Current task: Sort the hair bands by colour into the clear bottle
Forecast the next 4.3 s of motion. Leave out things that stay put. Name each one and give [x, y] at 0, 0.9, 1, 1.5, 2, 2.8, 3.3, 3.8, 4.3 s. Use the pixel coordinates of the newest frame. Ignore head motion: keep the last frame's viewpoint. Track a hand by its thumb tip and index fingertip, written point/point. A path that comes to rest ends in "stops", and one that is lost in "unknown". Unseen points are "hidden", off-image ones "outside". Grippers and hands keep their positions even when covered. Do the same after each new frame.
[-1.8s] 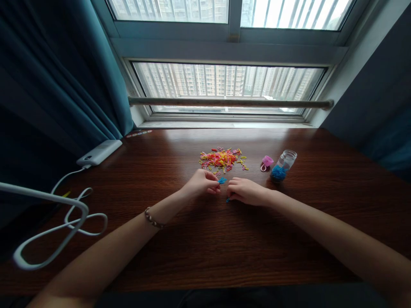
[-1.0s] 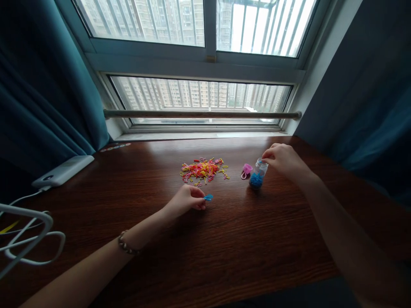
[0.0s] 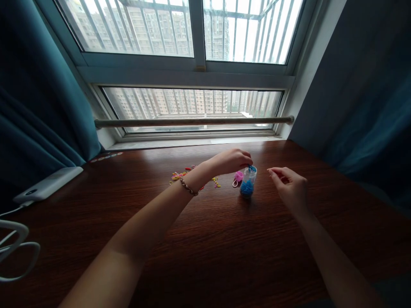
left hand: [250, 166]/[252, 169] [250, 165]/[254, 167] [250, 164]/[255, 166] [220, 190]/[224, 192] [195, 214]/[201, 213] [175, 187]/[177, 187] [171, 184]/[173, 186] [172, 189]/[173, 187] [173, 190]/[172, 190]
right hand: [272, 172]/[269, 172] [271, 173]/[268, 173] [271, 173]/[268, 173] [249, 186]/[255, 171] [244, 192]/[256, 173] [203, 204]/[200, 205] [205, 189]/[200, 186] [202, 193]/[197, 193] [202, 193]/[202, 195]

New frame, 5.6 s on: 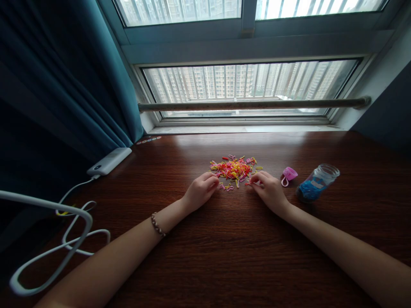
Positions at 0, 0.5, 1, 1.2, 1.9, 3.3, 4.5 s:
yellow hair band: hidden [225, 186] [239, 225] [235, 228] [235, 228] hidden hidden
yellow hair band: hidden hidden hidden [252, 179] [230, 224] hidden hidden
left hand: [217, 185]/[220, 186] [219, 188]/[223, 186] [235, 225]/[239, 226] [231, 217]/[237, 215] [224, 192]/[230, 189] [211, 178]/[215, 173] [207, 176]/[209, 177]
right hand: [253, 182]/[252, 184] [256, 178]/[252, 176] [254, 179]/[250, 179] [253, 181]/[250, 180] [235, 220]/[231, 220] [246, 190]/[235, 183] [246, 188]/[244, 184]

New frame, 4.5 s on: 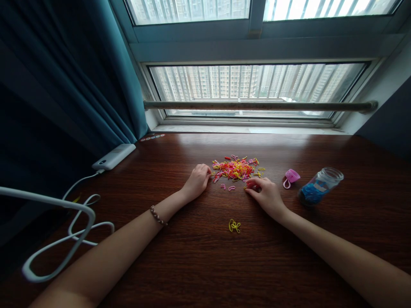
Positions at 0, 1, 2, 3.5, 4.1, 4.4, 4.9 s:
yellow hair band: [211, 175] [228, 189] hidden hidden hidden hidden hidden
yellow hair band: hidden hidden hidden hidden [246, 180] [227, 239] [227, 239]
left hand: [210, 175]/[211, 176] [224, 191]/[225, 191] [223, 187]/[227, 178] [228, 195]/[229, 197] [217, 179]/[218, 179] [222, 184]/[225, 183] [233, 204]/[239, 194]
right hand: [248, 188]/[246, 184] [263, 178]/[267, 167] [238, 208]/[235, 208] [258, 179]/[252, 175] [252, 186]/[247, 186] [242, 208]/[234, 208] [261, 179]/[257, 175]

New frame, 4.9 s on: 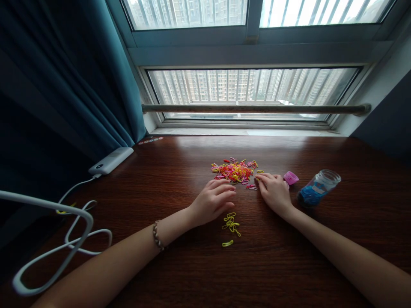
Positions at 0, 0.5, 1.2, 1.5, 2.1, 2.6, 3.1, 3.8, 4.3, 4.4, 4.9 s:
yellow hair band: hidden hidden [224, 186] [240, 233] [244, 238] stops
yellow hair band: hidden hidden hidden hidden hidden hidden [209, 174] [212, 175] [238, 225] [234, 222] hidden
left hand: [233, 207]/[239, 197] [233, 202]/[237, 185] [222, 189]/[221, 189] [237, 232]/[241, 233] [212, 178]/[219, 171] [210, 178]/[216, 173] [209, 176]/[207, 176] [210, 178]/[210, 178] [231, 223]/[243, 223] [229, 220]/[242, 218] [210, 173]/[212, 170]
right hand: [261, 181]/[256, 178] [259, 181]/[252, 178] [247, 200]/[239, 195] [257, 184]/[258, 179] [245, 209]/[236, 213] [260, 177]/[257, 171] [261, 178]/[255, 178] [250, 195]/[240, 192] [255, 183]/[249, 181] [256, 182]/[251, 182] [258, 178]/[253, 181]

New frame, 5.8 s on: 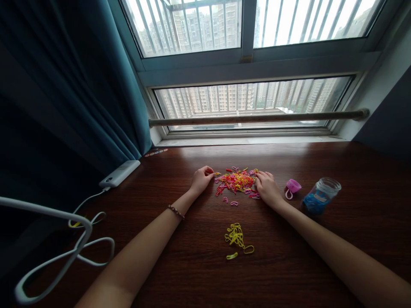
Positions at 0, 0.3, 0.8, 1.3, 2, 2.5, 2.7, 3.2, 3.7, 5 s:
yellow hair band: hidden hidden [252, 178] [236, 223] hidden hidden hidden hidden hidden hidden
yellow hair band: hidden hidden [215, 170] [213, 171] [246, 230] [246, 230] [246, 230] [246, 230] [246, 230] hidden
left hand: [215, 174]/[214, 174] [215, 172]/[216, 171] [214, 169]/[215, 171] [211, 166]/[212, 175] [241, 204]/[230, 212] [221, 180]/[223, 181] [221, 180]/[222, 181] [217, 177]/[219, 177] [219, 176]/[220, 176] [220, 180]/[221, 181]
right hand: [257, 178]/[254, 175] [261, 177]/[256, 176] [255, 179]/[253, 177] [240, 217]/[236, 215] [257, 174]/[254, 171] [257, 178]/[253, 176] [256, 179]/[255, 177] [255, 179]/[253, 178] [237, 207]/[233, 206] [250, 185]/[249, 183]

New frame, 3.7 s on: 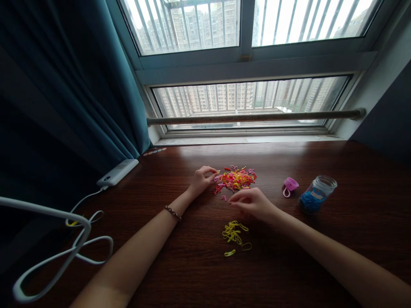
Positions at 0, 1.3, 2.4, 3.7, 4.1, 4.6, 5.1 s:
yellow hair band: hidden hidden hidden hidden hidden [237, 187] [233, 201]
left hand: [217, 175]/[218, 175] [218, 179]/[219, 179] [224, 176]/[223, 174] [222, 183]/[220, 186] [226, 185]/[225, 181] [222, 180]/[223, 180] [226, 184]/[224, 181]
right hand: [235, 205]/[231, 204] [248, 184]/[247, 182] [238, 200]/[241, 215] [232, 186]/[233, 188] [239, 195]/[234, 196] [242, 193]/[235, 191] [237, 200]/[236, 201]

